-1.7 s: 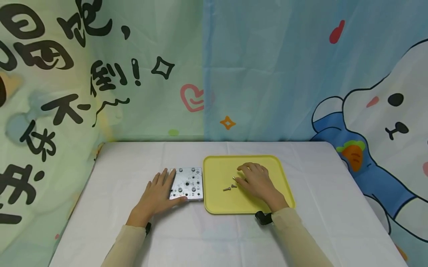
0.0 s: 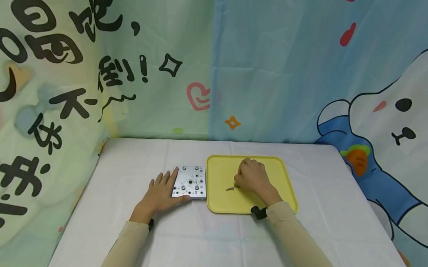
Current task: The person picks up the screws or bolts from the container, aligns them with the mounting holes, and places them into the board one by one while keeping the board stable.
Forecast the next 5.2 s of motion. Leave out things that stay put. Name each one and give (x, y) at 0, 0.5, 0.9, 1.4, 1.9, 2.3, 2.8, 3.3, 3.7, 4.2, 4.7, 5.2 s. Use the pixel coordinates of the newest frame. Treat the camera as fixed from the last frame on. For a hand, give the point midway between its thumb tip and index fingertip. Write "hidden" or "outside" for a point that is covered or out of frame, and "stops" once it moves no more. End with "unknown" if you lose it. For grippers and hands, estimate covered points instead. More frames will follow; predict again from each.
small silver screw: (235, 179) (225, 175) (212, 177) (202, 188) (202, 192) stops
right hand: (252, 173) (240, 171) (228, 172) (219, 181) (218, 183) (218, 184) (222, 182) (248, 173) (262, 176) (260, 176) stops

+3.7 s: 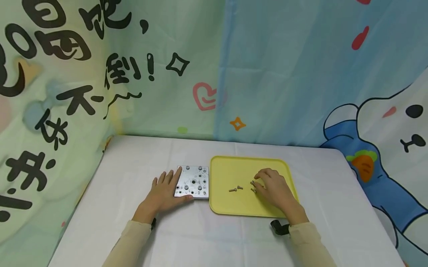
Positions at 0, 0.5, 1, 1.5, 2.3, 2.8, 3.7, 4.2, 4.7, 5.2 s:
thick silver bolt: (253, 183) (251, 184) (251, 183) (249, 180) (217, 176) (200, 178) (194, 180) stops
right hand: (266, 178) (264, 179) (264, 179) (262, 178) (233, 171) (216, 173) (209, 177) (225, 173) (256, 176) (268, 182)

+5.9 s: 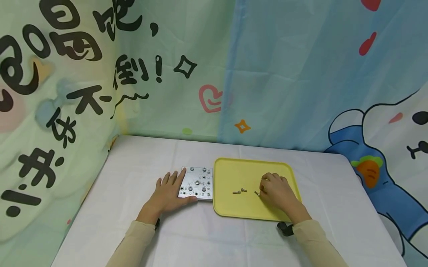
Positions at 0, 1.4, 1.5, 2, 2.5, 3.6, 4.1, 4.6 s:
long thin silver screw: (261, 192) (225, 175) (221, 175) (209, 178) (209, 182) stops
right hand: (273, 187) (240, 172) (236, 172) (224, 174) (224, 177) (254, 183) (252, 188) (251, 188)

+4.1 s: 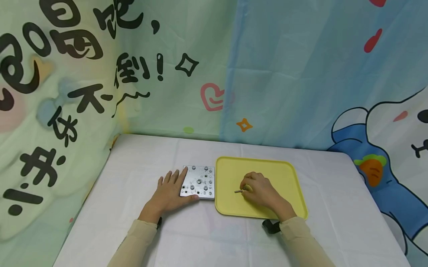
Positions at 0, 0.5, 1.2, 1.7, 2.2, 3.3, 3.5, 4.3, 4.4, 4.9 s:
medium silver screw: (239, 191) (237, 191) (237, 189) (226, 178) (210, 174) (206, 175) stops
right hand: (254, 187) (253, 188) (251, 184) (242, 173) (226, 169) (222, 170) (221, 171) (253, 178) (255, 181) (256, 186)

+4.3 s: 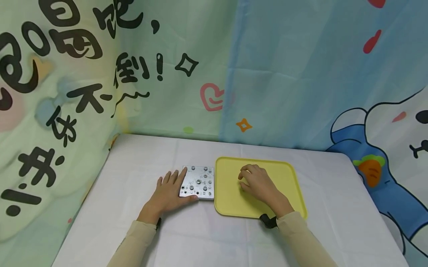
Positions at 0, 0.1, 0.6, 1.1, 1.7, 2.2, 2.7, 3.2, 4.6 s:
short silver screw: hidden hidden (244, 189) (242, 188) (225, 185) (203, 186) (198, 191) stops
right hand: (253, 178) (254, 181) (255, 186) (254, 184) (239, 181) (219, 183) (214, 186) (221, 185) (272, 190)

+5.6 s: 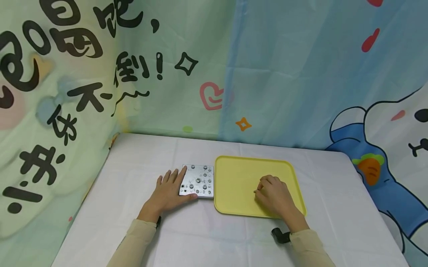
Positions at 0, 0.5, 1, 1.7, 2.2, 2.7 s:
small thin silver screw: (255, 191) (242, 179) (224, 169) (210, 168) stops
right hand: (269, 187) (256, 176) (239, 166) (226, 165) stops

